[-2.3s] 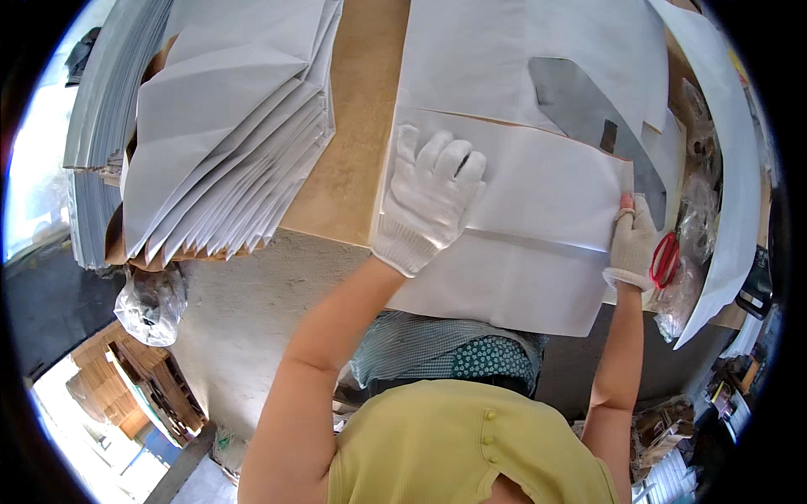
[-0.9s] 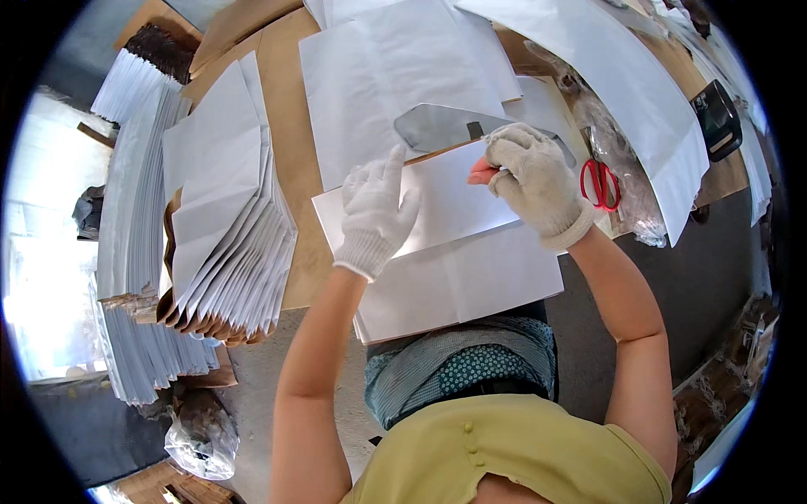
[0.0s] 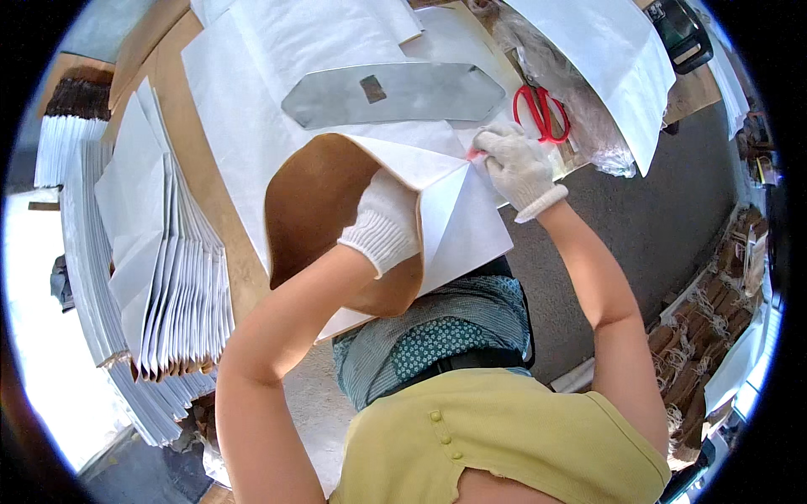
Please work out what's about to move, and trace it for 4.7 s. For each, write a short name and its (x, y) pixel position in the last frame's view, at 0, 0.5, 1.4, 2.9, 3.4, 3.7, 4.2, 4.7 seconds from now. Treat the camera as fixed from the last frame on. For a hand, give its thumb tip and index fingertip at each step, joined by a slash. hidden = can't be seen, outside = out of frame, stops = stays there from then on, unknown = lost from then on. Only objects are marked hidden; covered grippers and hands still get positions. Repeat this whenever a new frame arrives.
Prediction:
flat metal template plate: (388, 92) (388, 92) (388, 92) (388, 92) (392, 86) (395, 75) (365, 224) (361, 227)
white paper bag with brown lining: (353, 157) (361, 175) (342, 176) (353, 174) (358, 137) (347, 155) (353, 162) (355, 177)
left hand: (425, 204)/(419, 179) (369, 158)/(375, 163) (274, 242)/(278, 218) (346, 195)/(305, 163) (339, 248)/(300, 216) (331, 274)/(295, 245) (307, 287)/(295, 275) (335, 291)/(329, 273)
right hand: (491, 153)/(485, 147) (447, 209)/(438, 176) (379, 200)/(363, 147) (415, 312)/(382, 303) (460, 106)/(489, 72) (513, 84)/(509, 72) (447, 162)/(457, 143) (428, 154)/(427, 139)

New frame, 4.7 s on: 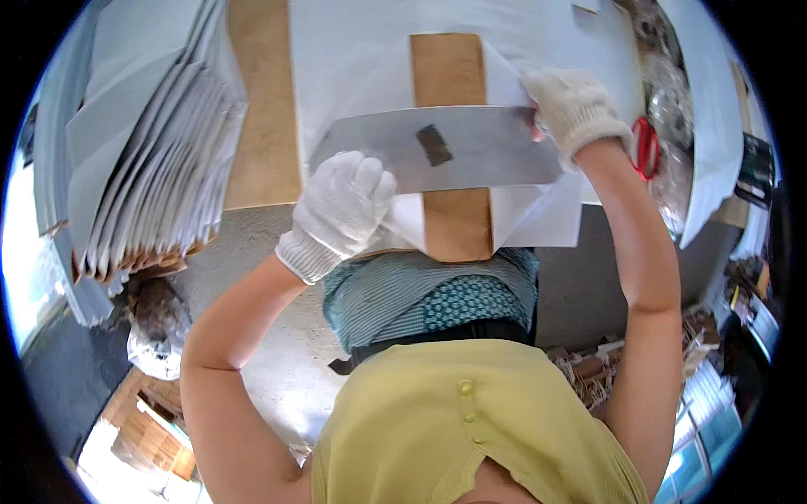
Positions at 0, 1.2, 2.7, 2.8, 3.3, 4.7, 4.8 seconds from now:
flat metal template plate: (439, 146) (503, 123) (439, 138) (444, 133) outside outside outside
white paper bag with brown lining: (444, 88) (430, 78) outside outside (152, 38) (149, 13) (149, 13)
white paper bag with brown lining: hidden hidden hidden hidden (430, 36) (451, 63) (451, 65)
left hand: (375, 205)/(384, 183) (412, 135)/(403, 108) (305, 156)/(327, 146) (306, 148)/(330, 141) unknown
right hand: (538, 112)/(545, 100) (540, 164)/(535, 82) (550, 163)/(560, 118) (548, 158)/(559, 113) (630, 58)/(631, 42) (586, 99)/(580, 101) (582, 96)/(577, 99)

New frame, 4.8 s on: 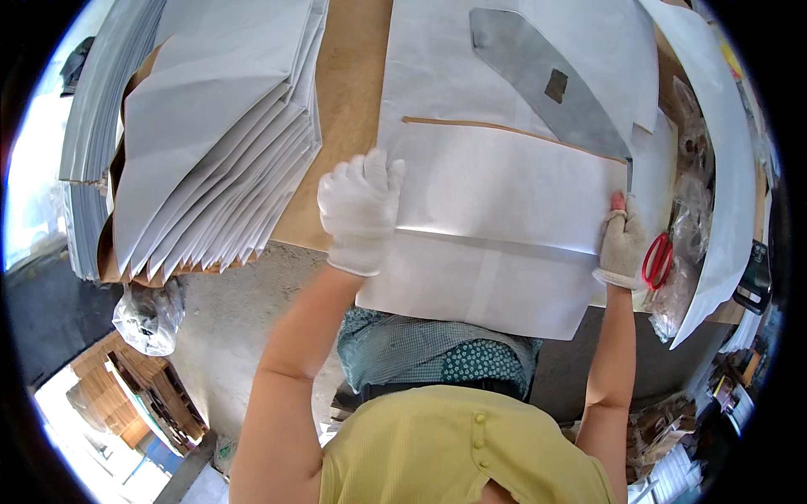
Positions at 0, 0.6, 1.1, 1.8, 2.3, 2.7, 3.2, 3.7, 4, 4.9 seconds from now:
white paper bag with brown lining: (507, 145) (504, 144) (516, 120) (513, 181) (510, 161) (492, 163) (505, 172) (505, 151) (513, 134) (513, 162)
left hand: (394, 167)/(383, 162) (468, 181)/(455, 150) (483, 156)/(496, 126) (478, 312)/(469, 300) (553, 252)/(558, 227) (553, 182)/(525, 180) (556, 162)/(538, 126) (357, 195)/(385, 168) (390, 153)/(420, 144) (467, 188)/(454, 136)
right hand: (616, 201)/(610, 200) (486, 183)/(505, 144) (617, 201)/(630, 182) (613, 252)/(613, 239) (587, 276)/(596, 249) (546, 275)/(565, 243) (530, 259)/(562, 214) (532, 210)/(549, 159) (552, 184)/(563, 141) (542, 257)/(534, 228)

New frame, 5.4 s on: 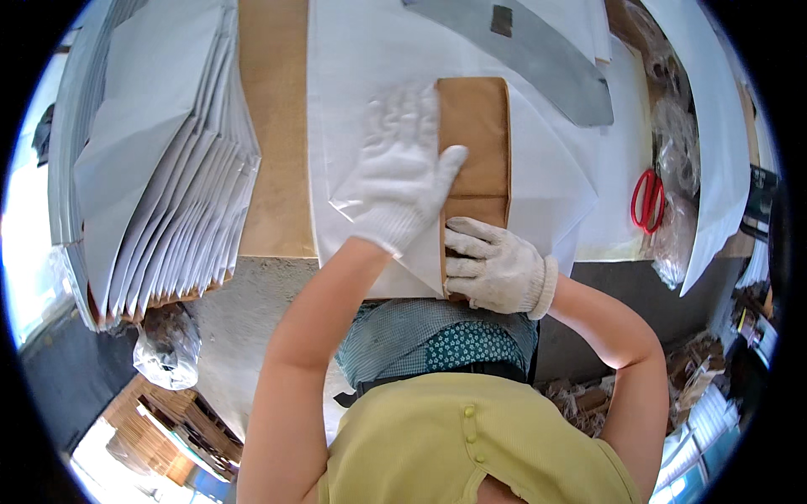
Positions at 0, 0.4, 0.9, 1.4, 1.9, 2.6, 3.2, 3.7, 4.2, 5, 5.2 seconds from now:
flat metal template plate: (513, 33) (507, 24) (511, 189) (459, 194) (464, 190) (504, 161) (453, 189) (453, 189) (462, 188) (483, 44) (473, 49)
white paper bag with brown lining: (454, 120) (466, 93) (459, 100) (454, 119) (463, 134) (457, 123) (449, 122) (461, 111) (458, 55) (147, 53) (164, 70)
left hand: (462, 147)/(428, 87) (434, 187)/(407, 126) (379, 224)/(360, 179) (358, 224)/(353, 209) (411, 236)/(414, 230) (426, 167)/(407, 113) (449, 224)/(460, 214) (456, 180)/(452, 144) (310, 194)/(320, 176) (36, 194)/(51, 184) (76, 212)/(87, 205)
right hand: (473, 298)/(450, 282) (581, 105)/(597, 87) (633, 184)/(628, 164) (578, 183)/(587, 163) (566, 188)/(565, 158) (546, 196)/(550, 124) (547, 197)/(542, 163) (471, 164)/(469, 133) (564, 186)/(577, 152) (617, 94)/(627, 71) (596, 126)/(604, 96)

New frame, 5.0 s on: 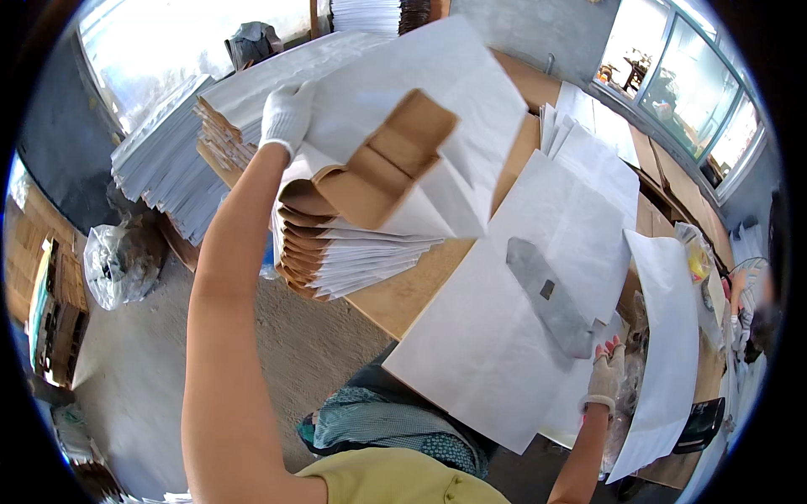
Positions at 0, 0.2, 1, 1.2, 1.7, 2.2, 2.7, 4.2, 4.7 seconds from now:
white paper bag with brown lining: (397, 132) (380, 148) (418, 162) stops
white paper bag with brown lining: (517, 302) (517, 302) (545, 278) (564, 231) (569, 223) (512, 296) (523, 296) (497, 337) (506, 323)
stack of flat white paper bags: (460, 406) (460, 406) (502, 354) (536, 296) (540, 279) (439, 391) (453, 384) (430, 432) (430, 432)
left hand: (312, 86)/(307, 97) (276, 129)/(275, 136) (468, 284)/(463, 290) (505, 234)/(495, 236) (504, 211)/(492, 215) (411, 321)/(397, 314) (416, 367)/(447, 304) (409, 337)/(410, 333) (435, 302)/(424, 305)
right hand: (600, 347)/(613, 335) (579, 362)/(591, 347) (566, 377)/(567, 388) (596, 317)/(602, 323) (602, 301)/(609, 308) (540, 412)/(552, 413) (511, 432)/(567, 393) (585, 398)/(576, 379) (575, 374)/(578, 373)

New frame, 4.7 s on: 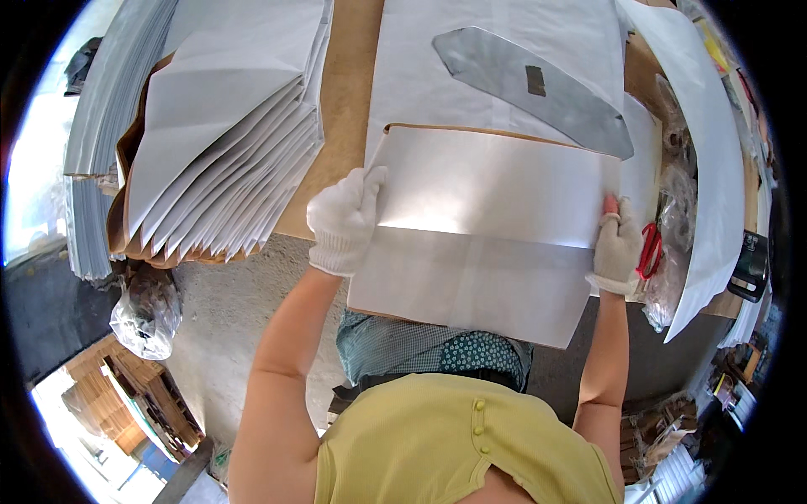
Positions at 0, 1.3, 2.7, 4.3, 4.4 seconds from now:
white paper bag with brown lining: (498, 145) (508, 133) (502, 174) (487, 183) (485, 180)
left hand: (380, 174)/(371, 182) (448, 159)/(454, 137) (527, 236)/(530, 216) (376, 171)/(399, 143) (366, 162)/(395, 141)
right hand: (612, 203)/(614, 196) (590, 196)/(602, 174) (597, 262)/(596, 248) (495, 204)/(499, 164) (482, 209)/(483, 172)

